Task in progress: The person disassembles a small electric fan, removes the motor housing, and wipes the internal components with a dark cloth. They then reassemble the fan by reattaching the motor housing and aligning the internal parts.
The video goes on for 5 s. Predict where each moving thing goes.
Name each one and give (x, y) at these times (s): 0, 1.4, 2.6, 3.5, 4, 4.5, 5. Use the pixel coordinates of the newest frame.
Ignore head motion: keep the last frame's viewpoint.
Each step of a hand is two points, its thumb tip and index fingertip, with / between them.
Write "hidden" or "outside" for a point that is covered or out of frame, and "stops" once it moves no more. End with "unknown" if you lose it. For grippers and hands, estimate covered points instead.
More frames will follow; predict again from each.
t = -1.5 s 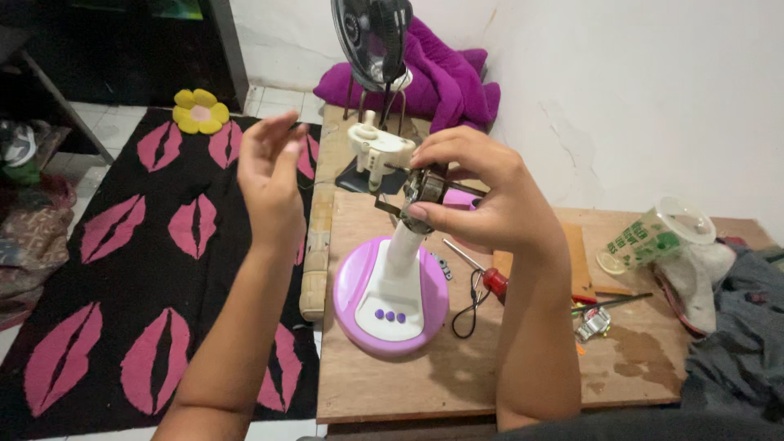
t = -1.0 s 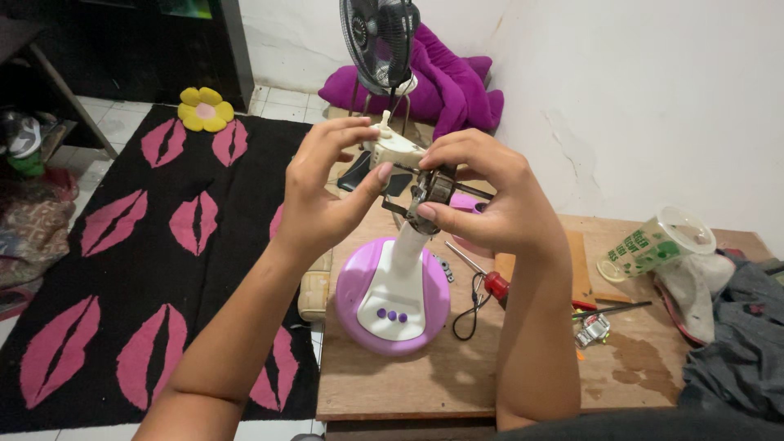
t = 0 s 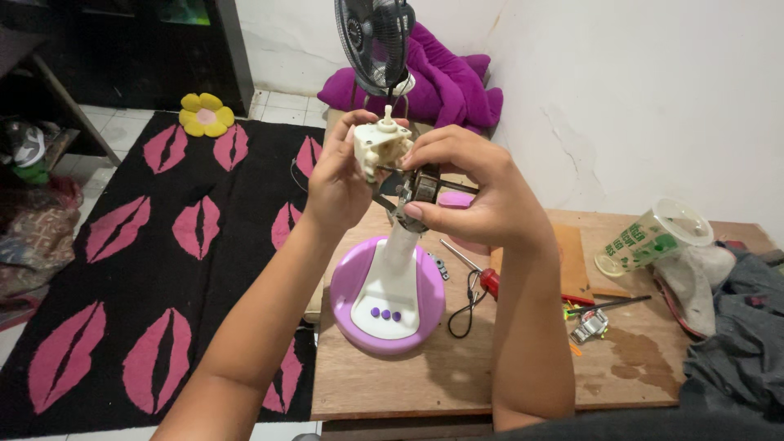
white plastic fan gearbox housing: (381, 147) (372, 161) (377, 162) (385, 167) (356, 161) (357, 173) (344, 183)
left hand: (348, 131)/(370, 115) (364, 182)/(358, 130) (368, 190)/(361, 137) (389, 201)/(373, 148) (355, 192)/(334, 155) (361, 204)/(342, 138) (373, 219)/(392, 173)
right hand: (409, 212)/(409, 166) (424, 205)/(424, 139) (425, 203)/(424, 137) (437, 210)/(428, 140) (420, 201)/(415, 144) (413, 196)/(418, 141) (470, 198)/(463, 195)

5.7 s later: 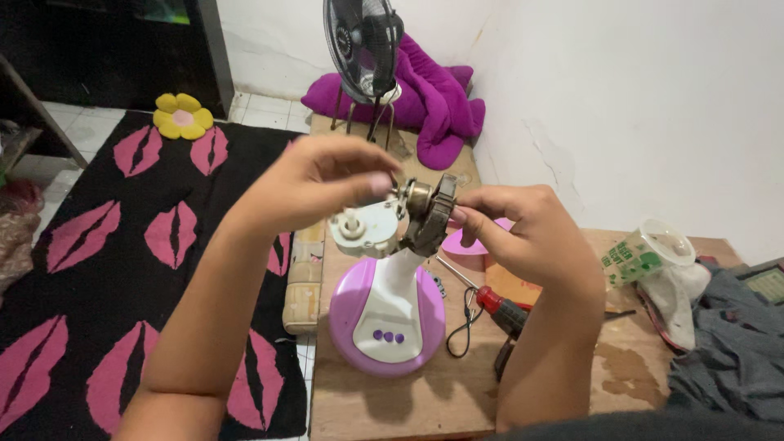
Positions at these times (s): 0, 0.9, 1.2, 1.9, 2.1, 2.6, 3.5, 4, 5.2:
left hand: (381, 181)/(395, 166) (393, 189)/(392, 178) (392, 196)/(398, 178) (395, 207)/(405, 189) (401, 206)/(410, 188) (407, 207)/(415, 191) (403, 211)/(412, 193) (381, 212)/(404, 207) (418, 232)/(421, 200)
right hand: (458, 215)/(452, 213) (460, 205)/(460, 200) (459, 205)/(459, 201) (463, 227)/(462, 220) (461, 232)/(460, 226) (471, 236)/(467, 235) (440, 244)/(450, 172) (452, 246)/(442, 175) (464, 251)/(459, 209)

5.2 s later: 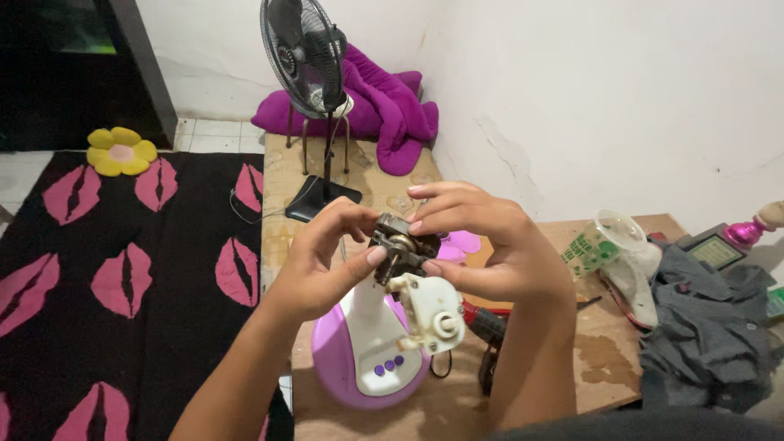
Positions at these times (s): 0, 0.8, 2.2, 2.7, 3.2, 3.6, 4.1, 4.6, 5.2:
white plastic fan gearbox housing: (431, 312) (431, 312) (339, 276) (304, 242) (341, 249) (344, 250) (341, 252) (349, 255) (353, 252)
left hand: (381, 258)/(380, 223) (408, 352)/(357, 305) (352, 303)/(306, 249) (281, 270)/(279, 214) (339, 278)/(307, 227) (340, 274)/(308, 230) (332, 279)/(330, 229) (342, 284)/(334, 229) (352, 289)/(337, 245)
right hand: (430, 275)/(418, 234) (433, 269)/(422, 228) (409, 265)/(402, 224) (399, 270)/(399, 230) (408, 276)/(407, 240) (409, 272)/(404, 238) (408, 271)/(409, 239) (406, 271)/(403, 236) (407, 278)/(399, 236)

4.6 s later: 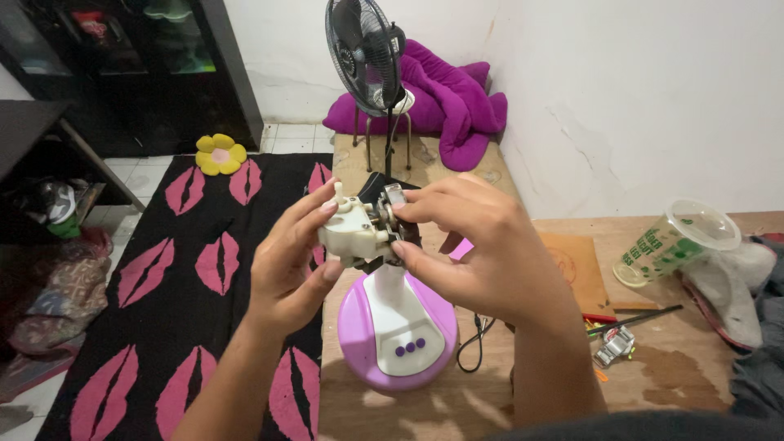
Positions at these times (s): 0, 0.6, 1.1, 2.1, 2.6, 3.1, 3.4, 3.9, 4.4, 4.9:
white plastic fan gearbox housing: (352, 232) (351, 228) (358, 230) (355, 199) (360, 203) (359, 214) (354, 211) (364, 189) (357, 211) (357, 218)
metal fan motor with shaft: (398, 223) (395, 224) (397, 227) (389, 231) (396, 230) (401, 227) (396, 226) (398, 228) (413, 235) (410, 230)
left hand: (348, 261)/(337, 206) (354, 265)/(336, 220) (364, 262)/(342, 215) (356, 229)/(341, 157) (355, 215)/(352, 171) (371, 238)/(343, 189) (364, 234)/(337, 182) (350, 212)/(342, 162) (361, 231)/(346, 181) (355, 231)/(336, 193)
right hand: (402, 248)/(399, 213) (403, 256)/(394, 213) (414, 259)/(393, 210) (386, 256)/(405, 202) (406, 260)/(407, 203) (417, 255)/(411, 202) (413, 256)/(409, 199) (388, 267)/(404, 191) (415, 257)/(390, 203) (414, 255)/(393, 212)

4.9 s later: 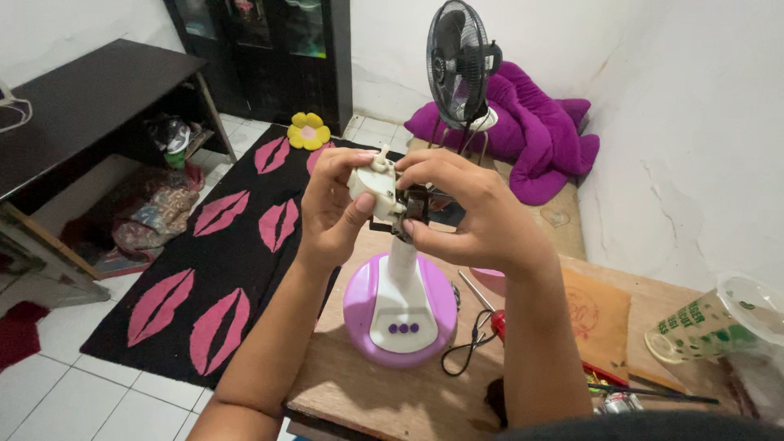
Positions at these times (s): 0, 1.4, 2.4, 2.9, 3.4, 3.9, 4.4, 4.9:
left hand: (371, 197)/(365, 161) (364, 187)/(358, 150) (368, 208)/(365, 156) (368, 221)/(371, 207) (360, 213)/(375, 205) (359, 198)/(374, 156) (369, 199)/(382, 158) (377, 212)/(375, 161)
right hand: (410, 228)/(404, 186) (401, 229)/(408, 180) (402, 232)/(407, 182) (399, 234)/(404, 186) (398, 233)/(401, 186) (398, 231)/(401, 182) (396, 235)/(407, 163) (410, 236)/(410, 166)

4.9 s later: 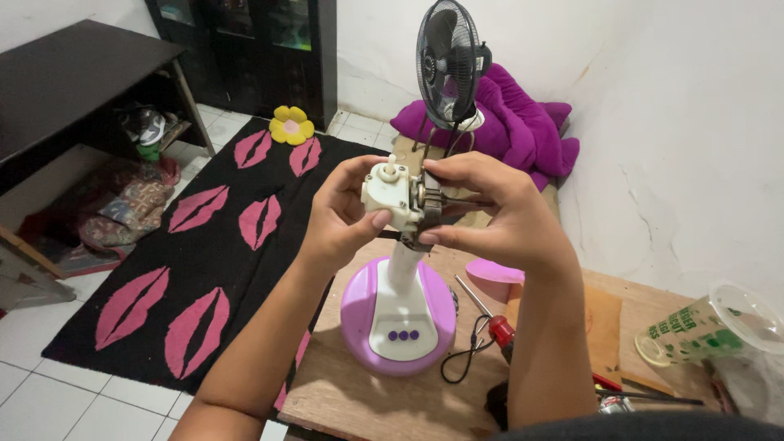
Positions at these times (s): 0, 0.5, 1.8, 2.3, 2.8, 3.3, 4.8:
white plastic fan gearbox housing: (388, 194) (389, 193) (398, 171) (407, 170) (435, 164) (435, 166) (425, 166)
small metal screw: hidden hidden hidden hidden hidden (480, 347) (446, 190)
left hand: (389, 214)/(385, 162) (397, 218)/(386, 153) (425, 238)/(374, 153) (427, 236)/(389, 153) (428, 224)/(425, 138) (423, 223)/(429, 141) (402, 188)/(416, 144)
right hand: (426, 241)/(427, 168) (427, 243)/(430, 163) (458, 238)/(451, 173) (500, 276)/(491, 264) (493, 326)/(489, 321) (497, 329)/(505, 320) (460, 188)/(461, 181)

